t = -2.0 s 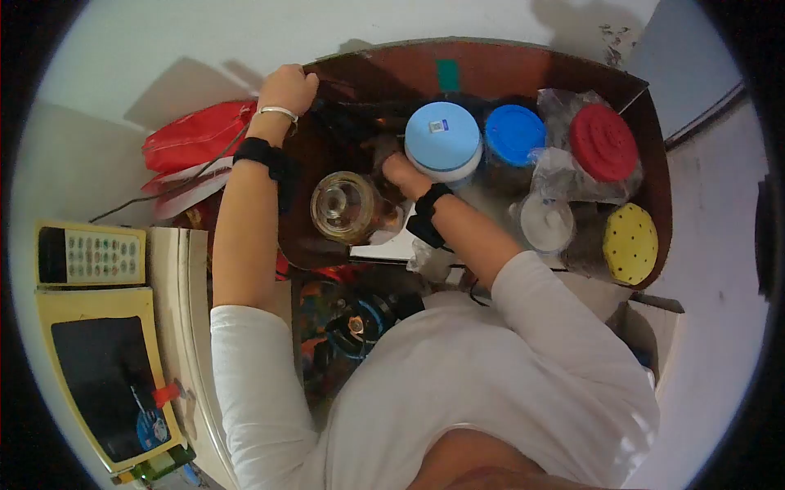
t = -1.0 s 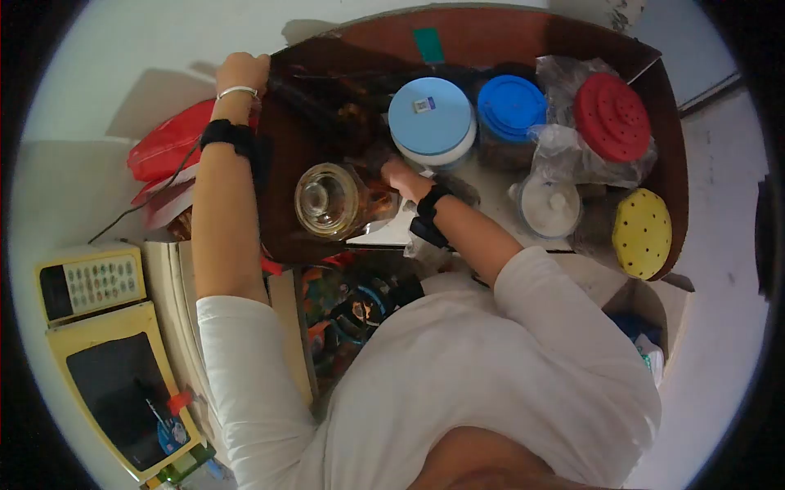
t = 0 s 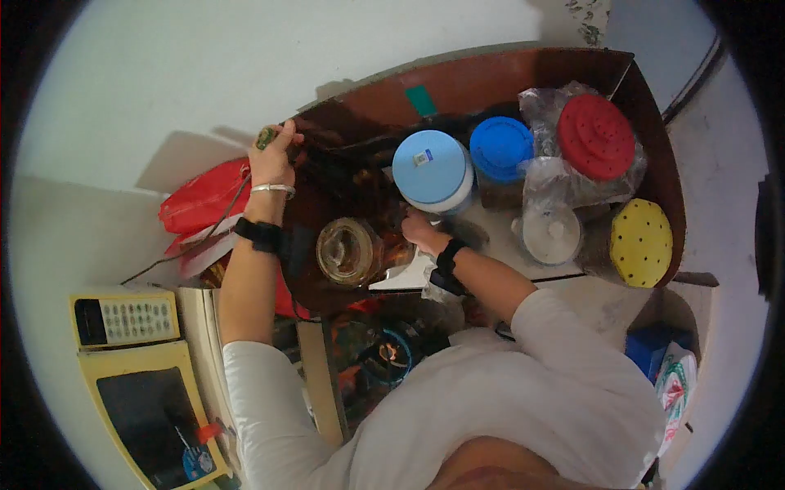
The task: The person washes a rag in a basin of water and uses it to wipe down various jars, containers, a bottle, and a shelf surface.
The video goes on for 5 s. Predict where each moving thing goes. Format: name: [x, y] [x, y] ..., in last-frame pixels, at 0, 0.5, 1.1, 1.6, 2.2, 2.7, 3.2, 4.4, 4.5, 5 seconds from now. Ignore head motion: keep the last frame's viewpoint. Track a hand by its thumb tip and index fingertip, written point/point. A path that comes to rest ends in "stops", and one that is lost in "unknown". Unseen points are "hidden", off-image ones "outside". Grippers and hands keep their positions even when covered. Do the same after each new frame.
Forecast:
tall glass bottle of amber liquid: [329, 171] [269, 144] [371, 119] [371, 128] [363, 123] [370, 129] [377, 131] [366, 132] [366, 135] [361, 130]
gray and pink rag: [396, 214] [406, 229] [472, 134] [430, 155] [437, 129] [442, 142] [445, 142] [421, 92] [432, 111] [394, 88]
left hand: [290, 119]/[288, 130] [181, 67]/[183, 82] outside/[273, 18] [329, 15]/[338, 49] [323, 16]/[332, 54] [331, 9]/[336, 48] [336, 6]/[342, 42] [330, 15]/[333, 49] [332, 17]/[333, 52] [341, 25]/[339, 49]
right hand: [397, 222]/[390, 215] [419, 235]/[406, 213] [469, 134]/[453, 112] [399, 189]/[432, 149] [374, 195]/[407, 146] [381, 192]/[416, 134] [392, 188]/[424, 155] [406, 67]/[383, 65] [405, 89]/[385, 82] [360, 84]/[365, 51]

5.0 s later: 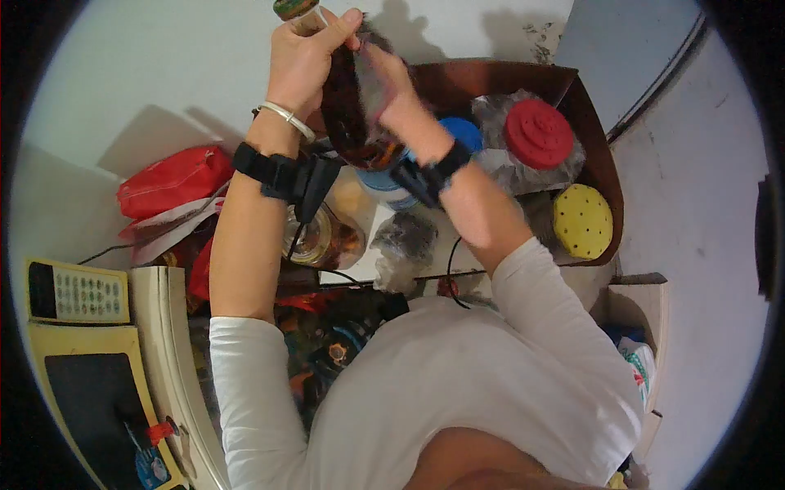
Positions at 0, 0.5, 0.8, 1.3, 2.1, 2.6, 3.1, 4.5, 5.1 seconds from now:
tall glass bottle of amber liquid: [348, 98] [359, 105] [357, 101] [367, 98] [376, 100] [374, 99] [368, 99] [356, 93] [367, 99]
gray and pink rag: [373, 76] [404, 137] [396, 113] [411, 118] [415, 108] [420, 137] [403, 84] [409, 135] [415, 131]
left hand: [353, 13]/[344, 32] [362, 23]/[347, 32] [367, 13]/[354, 30] [365, 12]/[355, 17] [373, 16]/[363, 22] [381, 17]/[370, 31] [359, 14]/[355, 31] [349, 22]/[346, 29] [360, 12]/[338, 10]
right hand: [347, 68]/[353, 44] [400, 114]/[391, 100] [377, 113]/[393, 83] [401, 103]/[395, 98] [400, 86]/[382, 80] [382, 161]/[403, 132] [405, 86]/[389, 105] [391, 159]/[391, 145] [413, 124]/[404, 116]

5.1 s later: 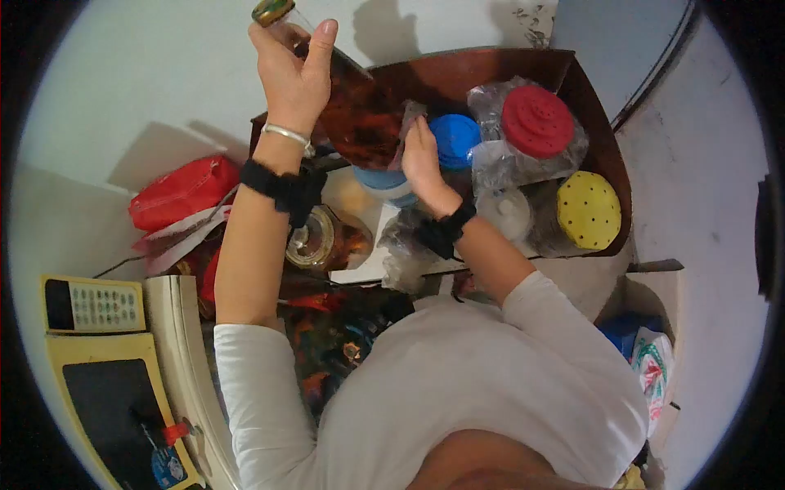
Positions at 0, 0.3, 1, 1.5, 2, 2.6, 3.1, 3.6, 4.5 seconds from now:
tall glass bottle of amber liquid: [346, 103] [344, 105] [348, 105] [342, 114] [347, 117] [335, 114] [326, 110] [322, 107] [337, 109]
gray and pink rag: [408, 129] [356, 67] [410, 149] [402, 173] [410, 227] [389, 215] hidden hidden [343, 176]
left hand: [327, 18]/[308, 19] outside/[319, 19] outside/[314, 21] outside/[319, 33] outside/[319, 35] outside/[319, 35] outside/[323, 31] outside/[322, 32] outside/[320, 26]
right hand: [405, 121]/[397, 113] [345, 60]/[337, 63] [407, 159]/[404, 147] [384, 220]/[377, 208] [389, 264]/[389, 261] [381, 233]/[373, 225] [336, 209]/[333, 206] [333, 204]/[330, 206] [333, 200]/[342, 176]

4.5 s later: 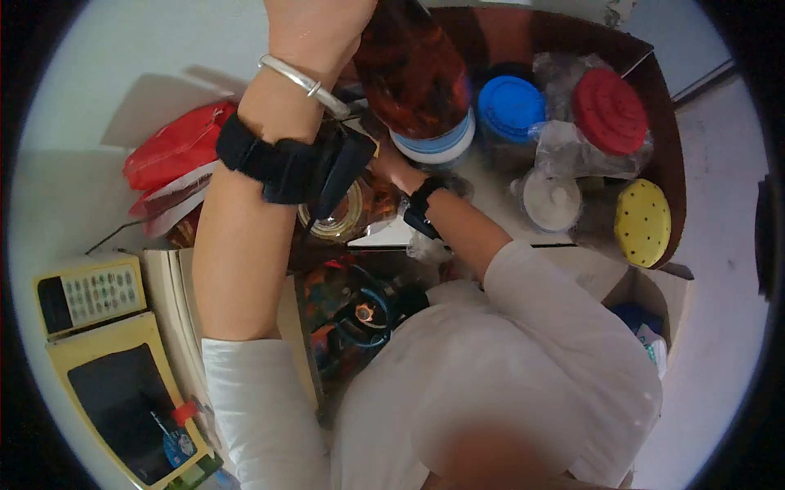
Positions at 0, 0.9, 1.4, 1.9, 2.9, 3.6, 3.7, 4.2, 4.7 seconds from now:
tall glass bottle of amber liquid: [407, 61] [382, 71] [292, 105] [302, 103] [339, 106] [334, 113] [333, 117] [307, 129] [325, 124]
gray and pink rag: [372, 127] [416, 176] [419, 176] [423, 176] [433, 178] [432, 179] [430, 179] stops
left hand: outside outside [183, 13]/[193, 34] [207, 14]/[212, 36] [314, 43]/[312, 57] [317, 60]/[315, 71] [319, 69]/[314, 78] [286, 133]/[291, 109] [272, 137]/[271, 133]
right hand: [358, 155]/[370, 128] [412, 222]/[420, 181] [413, 225]/[419, 185] [414, 223]/[418, 183] [414, 226]/[418, 184] [416, 224]/[418, 183] [411, 219]/[411, 183] [289, 114]/[293, 83] [293, 113]/[302, 105]

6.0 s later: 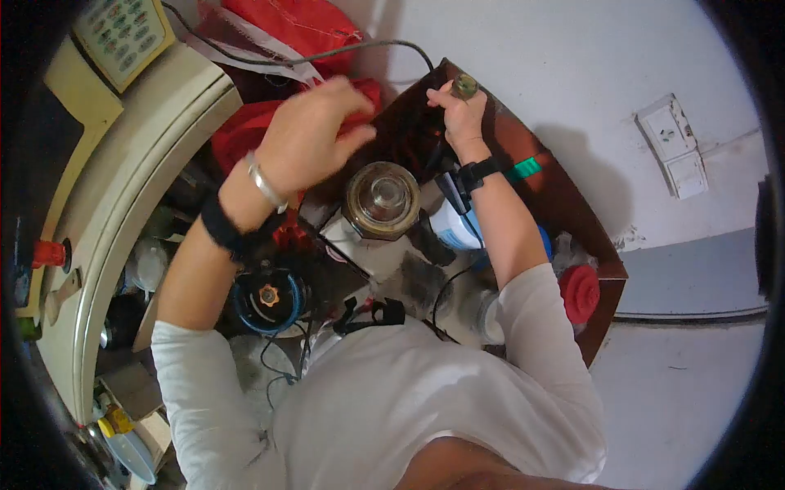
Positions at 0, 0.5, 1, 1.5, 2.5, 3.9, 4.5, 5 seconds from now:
gray and pink rag: [429, 241] [429, 241] [426, 242] [478, 253] [492, 184] [470, 206] [485, 219] [461, 194]
small clear plastic bag with dark contents: [415, 282] [415, 282] [413, 290] [424, 275] [434, 285] stops
left hand: [366, 135]/[364, 116] [363, 292]/[367, 268] [401, 318]/[420, 307] [415, 297]/[418, 265] [486, 234]/[466, 176] [480, 228]/[458, 173] [478, 231]/[464, 177] [475, 231]/[465, 180]
right hand: [430, 92]/[441, 95] [463, 143]/[472, 130] [421, 259]/[421, 247] [492, 259]/[494, 253] [496, 195]/[502, 178] [479, 212]/[482, 209] [494, 226]/[496, 216] [470, 193]/[472, 191]

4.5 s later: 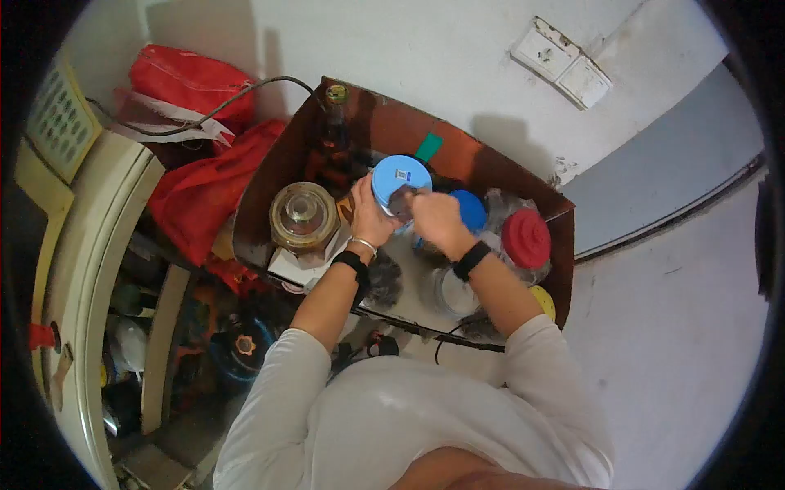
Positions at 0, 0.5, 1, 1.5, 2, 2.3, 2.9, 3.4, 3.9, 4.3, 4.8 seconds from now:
gray and pink rag: [404, 202] [373, 189] [411, 158] [391, 190] [381, 197] [363, 168] [418, 182] [388, 251] [348, 234] [380, 263] [360, 291]
small clear plastic bag with dark contents: [381, 282] [381, 282] [381, 282] [381, 282] [381, 282] [381, 282] [381, 282] [357, 286] [342, 288] [352, 289] [364, 257]
left hand: [403, 216]/[371, 173] [403, 219]/[374, 175] [405, 221]/[370, 176] [404, 221]/[368, 177] [402, 219]/[366, 179] [405, 224]/[368, 180] [403, 225]/[366, 180] [371, 305]/[377, 281] [340, 304]/[344, 290] [339, 300]/[347, 291] [352, 272]/[351, 261]
right hand: [414, 205]/[413, 197] [381, 185]/[384, 183] [416, 159]/[422, 161] [400, 195]/[405, 196] [392, 205]/[388, 189] [370, 182]/[374, 173] [417, 184]/[424, 184] [389, 263]/[394, 246] [348, 254]/[347, 241] [372, 290]/[381, 272] [353, 323]/[351, 296]

